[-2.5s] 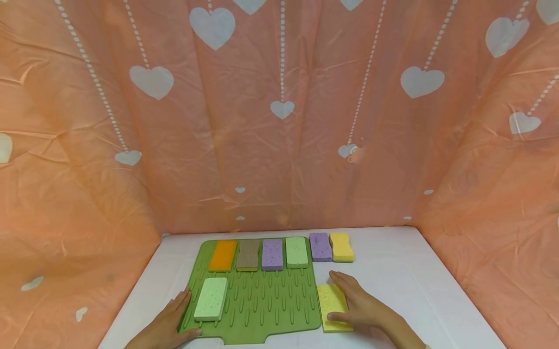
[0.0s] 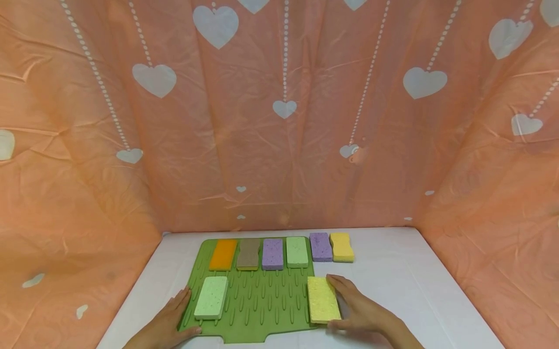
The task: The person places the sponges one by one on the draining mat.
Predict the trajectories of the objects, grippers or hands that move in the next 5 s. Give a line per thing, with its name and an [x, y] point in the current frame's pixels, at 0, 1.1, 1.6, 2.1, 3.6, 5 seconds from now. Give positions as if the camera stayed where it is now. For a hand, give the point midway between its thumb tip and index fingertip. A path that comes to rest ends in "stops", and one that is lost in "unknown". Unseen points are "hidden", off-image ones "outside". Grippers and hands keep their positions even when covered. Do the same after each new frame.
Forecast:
flat yellow rectangular sponge: [323, 299] [287, 296] [272, 296] [257, 297] [240, 300] [241, 300]
right hand: [325, 300] [288, 298] [273, 297] [259, 296] [240, 300] [289, 274]

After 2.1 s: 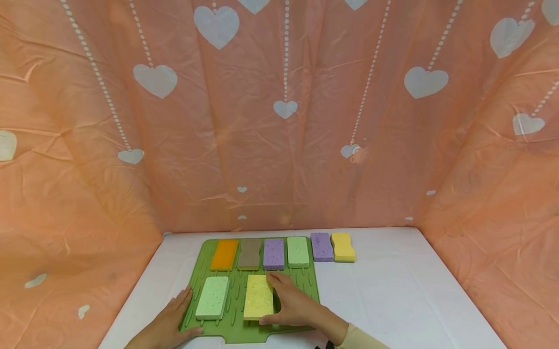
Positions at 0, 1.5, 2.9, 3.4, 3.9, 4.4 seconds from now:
flat yellow rectangular sponge: [259, 297] [241, 300] stops
right hand: [260, 296] [241, 300] [290, 274] [311, 266] [325, 259] [333, 251]

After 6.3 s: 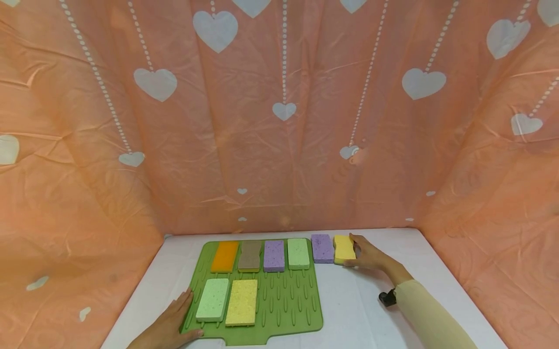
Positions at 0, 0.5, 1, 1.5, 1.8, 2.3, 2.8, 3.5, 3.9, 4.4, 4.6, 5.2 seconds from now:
yellow wavy-edged sponge: [344, 248] [345, 249] [348, 250] [343, 254] [336, 260] [320, 272] [305, 282] [286, 290] [278, 293] [273, 295] stops
right hand: [344, 249] [346, 251] [348, 252] [345, 255] [336, 261] [321, 273] [306, 282] [285, 288] [276, 291] [272, 293] stops

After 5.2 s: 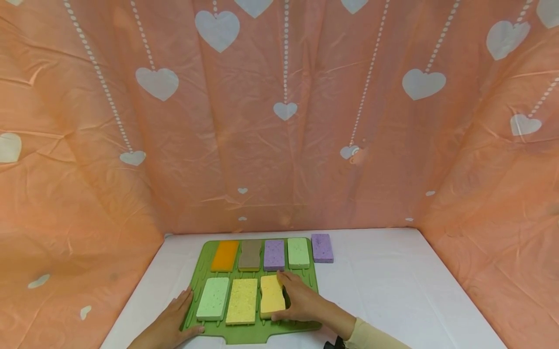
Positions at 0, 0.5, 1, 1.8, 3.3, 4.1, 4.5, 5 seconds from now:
right hand: [270, 295] [272, 289] [284, 276] [307, 259] [324, 246] [321, 247] [323, 248] [326, 251]

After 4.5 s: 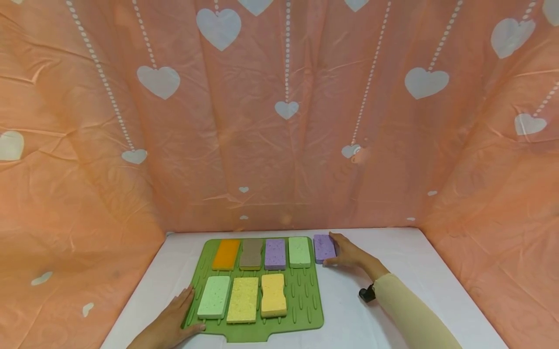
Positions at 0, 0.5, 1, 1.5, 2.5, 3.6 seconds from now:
purple sponge: [325, 248] [326, 251] [327, 255] [321, 264] [309, 283] [302, 293]

